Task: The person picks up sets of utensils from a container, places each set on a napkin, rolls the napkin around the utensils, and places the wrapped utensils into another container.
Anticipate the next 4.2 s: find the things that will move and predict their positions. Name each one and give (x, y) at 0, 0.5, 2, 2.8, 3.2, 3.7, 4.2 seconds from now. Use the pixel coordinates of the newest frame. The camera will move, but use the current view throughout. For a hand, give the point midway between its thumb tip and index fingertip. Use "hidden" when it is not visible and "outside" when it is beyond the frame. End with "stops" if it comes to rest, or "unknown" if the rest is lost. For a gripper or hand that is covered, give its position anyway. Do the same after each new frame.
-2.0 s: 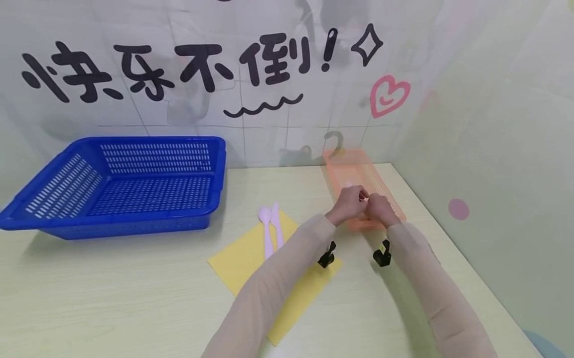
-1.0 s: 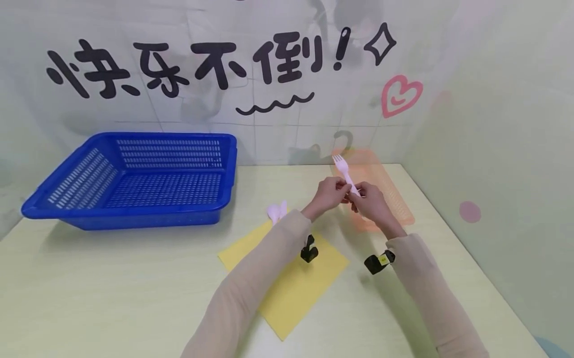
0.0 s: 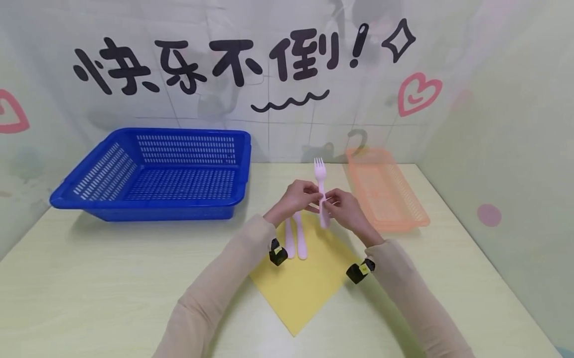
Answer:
pink plastic fork: (322, 193) (313, 205) (306, 229) stops
left hand: (315, 196) (305, 206) (291, 227) (289, 234) (289, 232) (289, 232) (286, 236)
right hand: (315, 201) (306, 212) (301, 229) (300, 232) (300, 231) (301, 230) (306, 237)

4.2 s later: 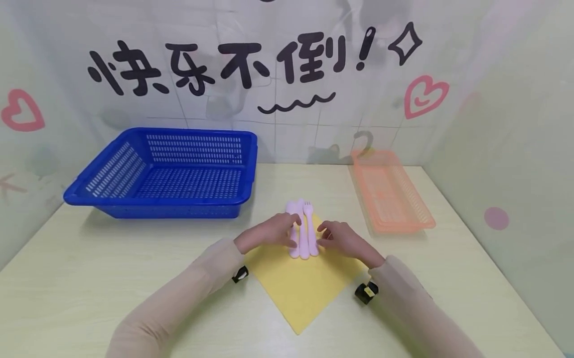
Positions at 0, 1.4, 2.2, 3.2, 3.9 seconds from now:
yellow napkin: (302, 266) (302, 266) (303, 266) (303, 263) (304, 253)
left hand: (290, 236) (268, 277) (263, 281) (265, 270) (265, 253)
right hand: (311, 238) (323, 285) (318, 289) (323, 268) (323, 253)

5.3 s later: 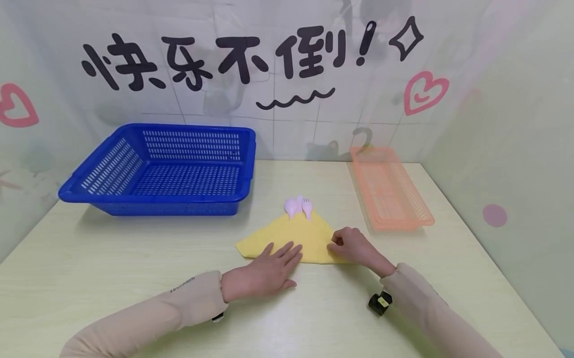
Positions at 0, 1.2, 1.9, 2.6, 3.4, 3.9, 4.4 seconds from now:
right hand: (326, 247) (306, 258) (315, 267) (343, 272) (316, 260) (303, 259) (302, 259)

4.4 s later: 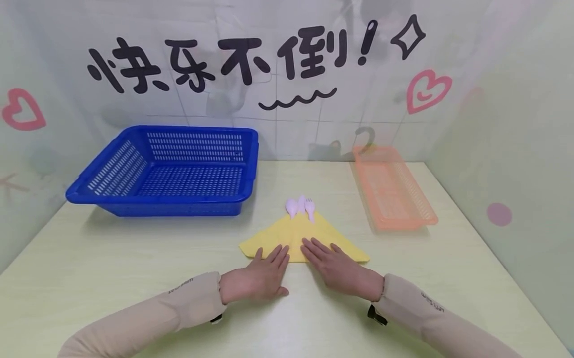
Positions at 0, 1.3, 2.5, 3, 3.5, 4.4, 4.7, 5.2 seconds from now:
left hand: (281, 275) (289, 261) (306, 260) (314, 267) unknown
right hand: (305, 258) (308, 254) (321, 252) (324, 249) (331, 243) (327, 227) (329, 228) (324, 244)

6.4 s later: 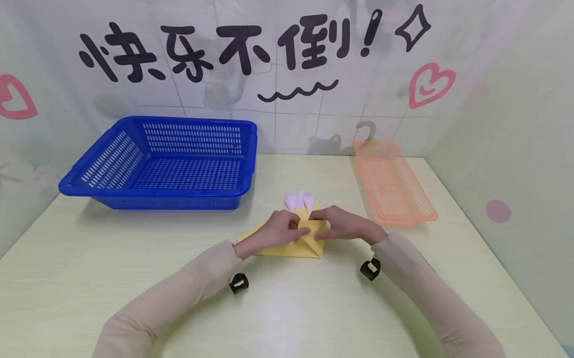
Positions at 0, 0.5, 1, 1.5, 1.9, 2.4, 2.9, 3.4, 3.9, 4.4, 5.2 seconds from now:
left hand: (296, 234) (292, 237) (285, 243) (282, 250) (284, 249) (295, 259) (302, 266) (307, 267) stops
right hand: (303, 232) (310, 234) (314, 255) (307, 250) (304, 250) (304, 250) (315, 251) (323, 264) (322, 265) (317, 254) (317, 244)

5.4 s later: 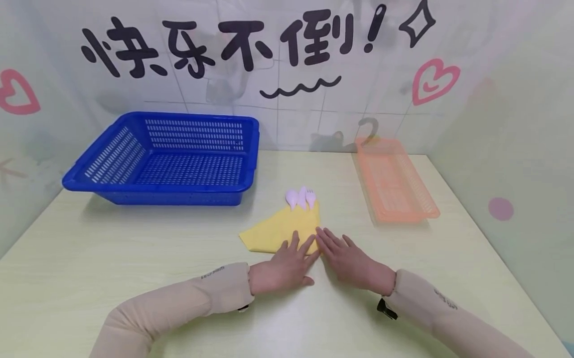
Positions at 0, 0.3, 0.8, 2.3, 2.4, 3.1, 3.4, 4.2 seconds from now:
left hand: (309, 266) (302, 263) (292, 263) (278, 260) (277, 258) (279, 253) (283, 248) (281, 244)
right hand: (318, 249) (314, 253) (307, 253) (289, 241) (289, 245) (292, 249) stops

